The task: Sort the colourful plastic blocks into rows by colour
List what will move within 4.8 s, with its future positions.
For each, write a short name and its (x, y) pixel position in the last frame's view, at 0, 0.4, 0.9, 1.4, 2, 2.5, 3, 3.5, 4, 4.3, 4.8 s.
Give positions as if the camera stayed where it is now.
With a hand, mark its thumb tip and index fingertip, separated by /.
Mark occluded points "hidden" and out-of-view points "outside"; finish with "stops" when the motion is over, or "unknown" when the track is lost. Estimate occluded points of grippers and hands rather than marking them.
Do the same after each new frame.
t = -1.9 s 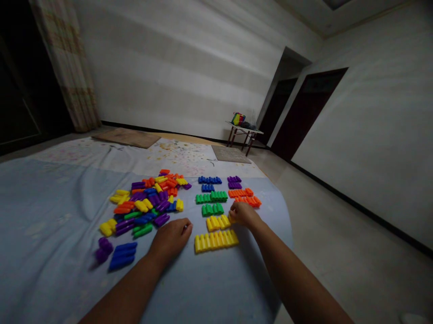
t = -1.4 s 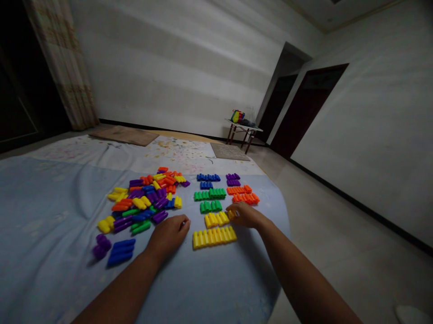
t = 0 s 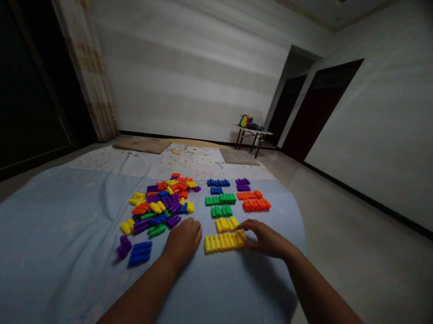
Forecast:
yellow ridged block: (190, 207) (190, 207) (193, 206) (221, 236) (229, 238) (232, 240) stops
blue ridged block: (140, 254) (140, 254) (140, 254) (140, 254) (140, 254) (140, 254) (142, 252) (182, 228) (190, 231) (191, 230) (201, 192)
left hand: (200, 230)/(199, 233) (189, 220)/(192, 211) (192, 208)/(193, 206) (224, 236)/(224, 232) (233, 247)/(234, 234) (211, 240)/(211, 229) (140, 267)/(153, 244) (189, 234)/(186, 220) (184, 245)/(193, 221) (183, 238)/(194, 224) (200, 199)/(200, 190)
right hand: (247, 242)/(237, 230) (243, 214)/(239, 211) (246, 216)/(242, 214) (247, 216)/(242, 213) (247, 216)/(242, 213) (246, 218)/(242, 215) (245, 219)/(241, 215) (245, 218)/(240, 215) stops

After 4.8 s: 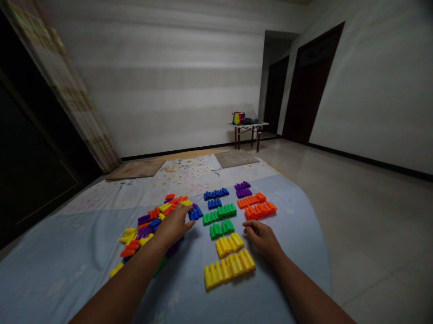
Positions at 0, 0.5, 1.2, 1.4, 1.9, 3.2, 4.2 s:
blue ridged block: (195, 212) (202, 205) (210, 203) stops
purple ridged block: (111, 302) (111, 302) (111, 302) (111, 302) (111, 302) (191, 253) (202, 234)
left hand: (194, 221)/(194, 210) (199, 208)/(201, 206) (207, 209)/(208, 202) (204, 207)/(205, 203) (180, 245)/(185, 240) (190, 245)/(195, 240) (201, 241)/(201, 229)

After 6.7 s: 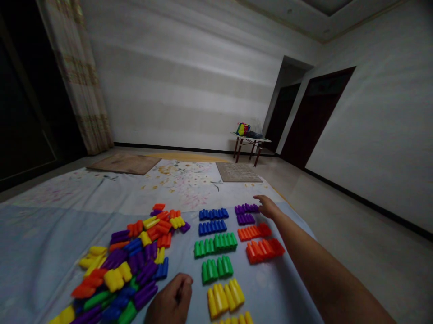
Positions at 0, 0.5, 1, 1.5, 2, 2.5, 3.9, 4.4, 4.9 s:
purple ridged block: hidden hidden hidden (184, 269) (186, 279) (203, 241) (244, 220) stops
left hand: (189, 280)/(192, 291) (191, 285)/(195, 294) (164, 270)/(165, 256) (181, 281)/(193, 255) (189, 278)/(186, 261) (201, 250)/(202, 231) (237, 214)/(235, 210) (178, 232)/(180, 226) (161, 239)/(167, 229)
right hand: (261, 208)/(254, 198) (251, 242)/(246, 236) (244, 265)/(238, 259) (247, 261)/(240, 255) (248, 259)/(239, 256) (247, 262)/(237, 257) (249, 268)/(242, 268) stops

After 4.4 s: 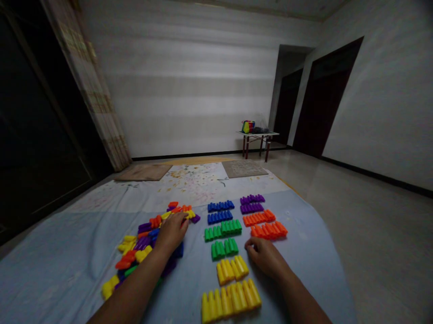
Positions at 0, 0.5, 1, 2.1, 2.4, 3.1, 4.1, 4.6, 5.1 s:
orange ridged block: hidden (175, 224) (193, 256) (195, 257) (194, 257) (199, 241) (267, 219) stops
left hand: (187, 222)/(189, 217) (174, 228)/(178, 220) (193, 266)/(198, 245) (193, 266)/(194, 252) (194, 265)/(192, 249) (201, 253)/(198, 235) (272, 227)/(270, 215) (274, 223)/(268, 211) (277, 228)/(271, 215)
right hand: (250, 249)/(245, 249) (250, 247)/(244, 247) (249, 248)/(245, 248) (249, 249)/(245, 247) (248, 247)/(245, 246) (252, 257)/(248, 257) (253, 252)/(248, 250) stops

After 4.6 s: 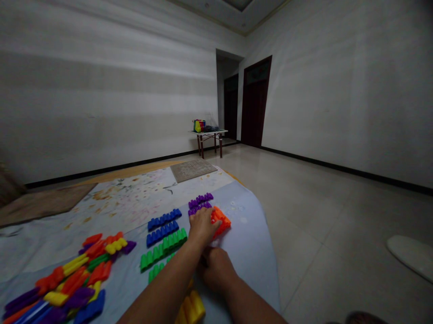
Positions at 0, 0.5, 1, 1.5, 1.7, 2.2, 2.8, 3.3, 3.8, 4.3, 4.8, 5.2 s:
orange ridged block: (216, 218) (217, 218) (213, 232) stops
yellow three-ridge block: hidden hidden hidden hidden hidden outside outside outside outside (146, 320) (152, 315) (150, 317)
left hand: (219, 222)/(215, 211) (222, 226)/(218, 214) (203, 226)/(202, 220) (94, 291)/(99, 275) outside/(36, 308) unknown
right hand: (201, 263)/(196, 260) (200, 263)/(195, 260) (202, 265)/(198, 265) stops

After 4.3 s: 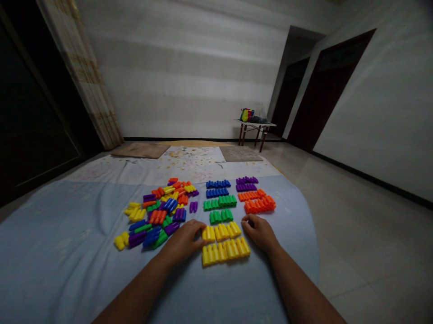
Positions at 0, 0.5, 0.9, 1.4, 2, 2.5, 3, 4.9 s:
left hand: (207, 242)/(207, 233) (209, 242)/(211, 231) (189, 217)/(189, 210) (161, 215)/(159, 210) (164, 214)/(163, 207) (167, 216)/(165, 211) (165, 219)/(164, 213) (164, 221)/(165, 214)

